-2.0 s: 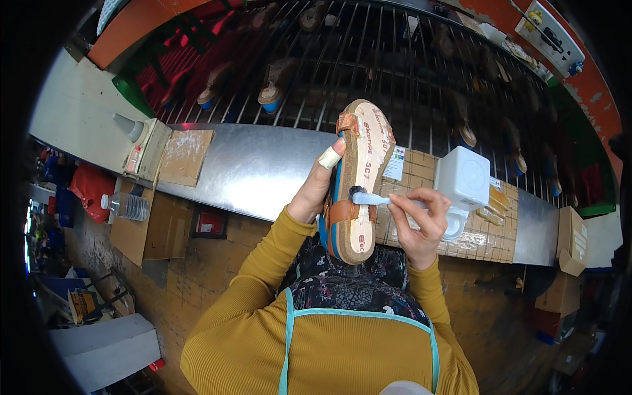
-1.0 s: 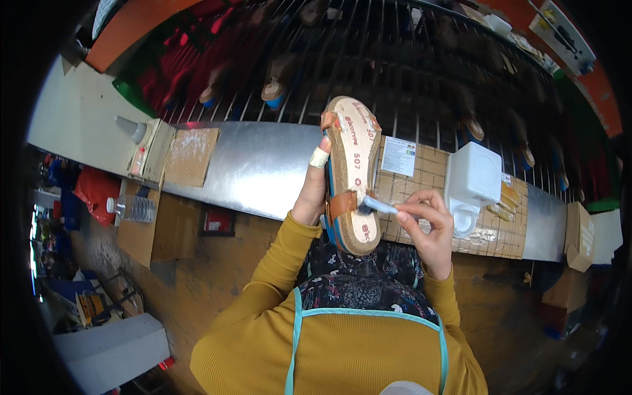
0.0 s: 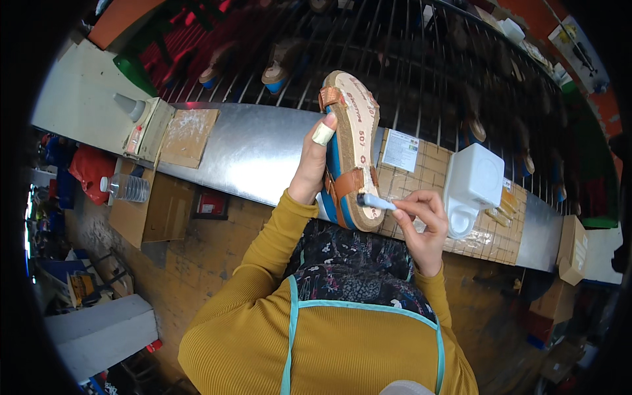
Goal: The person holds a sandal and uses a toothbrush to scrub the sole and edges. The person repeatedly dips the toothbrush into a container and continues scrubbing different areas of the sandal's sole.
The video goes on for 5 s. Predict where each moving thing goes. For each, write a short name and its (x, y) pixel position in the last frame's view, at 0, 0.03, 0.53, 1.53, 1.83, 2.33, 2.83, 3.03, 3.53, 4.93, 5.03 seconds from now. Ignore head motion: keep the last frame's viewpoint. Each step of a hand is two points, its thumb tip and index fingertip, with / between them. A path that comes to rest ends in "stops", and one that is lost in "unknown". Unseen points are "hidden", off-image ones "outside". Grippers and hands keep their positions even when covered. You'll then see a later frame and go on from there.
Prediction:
cork sandal with brown straps on blue last: (350, 151) (349, 151) (349, 142) (360, 146) (365, 152) (362, 155) (362, 156) (366, 157) (358, 162) (347, 73) (347, 73)
pale blue toothbrush: (392, 206) (393, 210) (391, 204) (384, 223) (380, 216) (377, 230) (387, 227) (391, 196) (412, 163) (491, 92) (492, 92)
left hand: (329, 115)/(353, 116) (328, 115)/(352, 114) (328, 112)/(345, 107) (335, 95)/(368, 103) (341, 97)/(379, 106) (339, 104)/(381, 113) (335, 109)/(377, 114) (339, 113)/(372, 117) (333, 122)/(367, 128) (386, 105)/(406, 112) (388, 103)/(408, 110)
right hand: (393, 211)/(396, 201) (394, 213)/(397, 203) (395, 208)/(401, 196) (388, 224)/(391, 212) (385, 222)/(387, 209) (381, 233)/(384, 220) (386, 232)/(390, 220) (391, 208)/(395, 195) (416, 170)/(419, 161) (481, 100)/(478, 107) (470, 98)/(475, 96)

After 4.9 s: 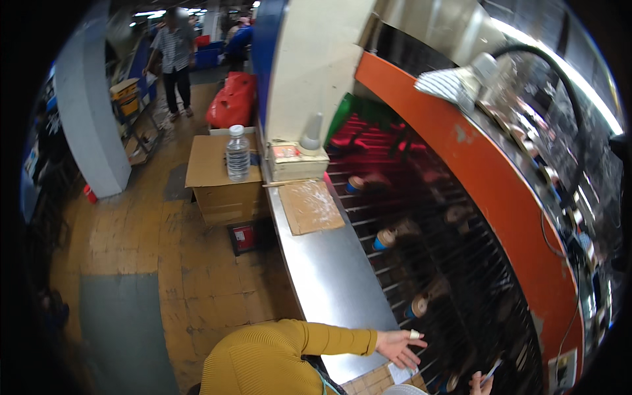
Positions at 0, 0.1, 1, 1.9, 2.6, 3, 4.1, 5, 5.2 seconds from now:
cork sandal with brown straps on blue last: (454, 378) (456, 378) (467, 372) (371, 340) (389, 333) (384, 353) (385, 375) (392, 379) (392, 380)
pale blue toothbrush: (489, 373) (489, 374) (494, 377) outside outside outside (426, 384) (433, 392) outside
left hand: (423, 335)/(427, 347) (425, 334)/(429, 347) (428, 349)/(436, 365) (352, 362)/(400, 317) (397, 366)/(419, 321) (389, 366)/(410, 336) (387, 376)/(399, 371) (393, 381)/(411, 378) (394, 382)/(412, 379)
right hand: (479, 375)/(472, 377) (472, 368)/(476, 368) (472, 364)/(483, 361) outside outside outside (420, 390)/(430, 389) outside/(439, 393) outside

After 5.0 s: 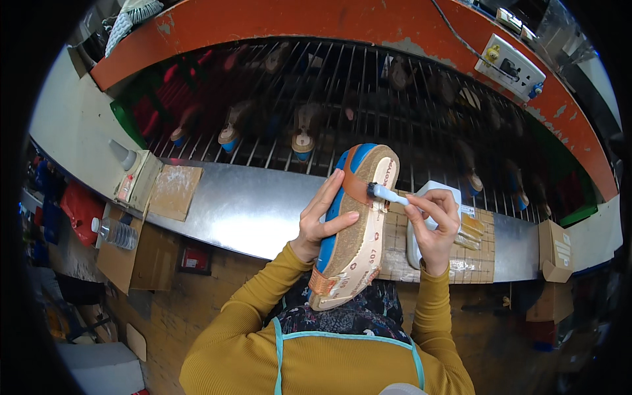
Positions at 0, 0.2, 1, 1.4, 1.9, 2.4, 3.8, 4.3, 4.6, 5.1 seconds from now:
cork sandal with brown straps on blue last: (355, 227) (357, 228) (345, 222) (344, 223) (344, 216) (350, 209) (340, 207) (338, 210) stops
pale blue toothbrush: (403, 200) (403, 210) (389, 228) (392, 214) (384, 236) (380, 249) (383, 248) (379, 253) (380, 244) (389, 234)
left hand: (357, 228)/(357, 214) (359, 228)/(359, 214) (348, 221)/(346, 210) (346, 222)/(346, 210) (347, 215)/(347, 201) (354, 206)/(352, 185) (349, 208)/(342, 183) unknown
right hand: (403, 208)/(408, 197) (404, 217)/(409, 205) (391, 237)/(396, 227) (395, 223)/(402, 212) (384, 243)/(390, 233) (378, 255)/(387, 244) (387, 254)/(386, 248) (383, 259)/(383, 252) (384, 250)/(386, 243) (388, 240)/(392, 232)

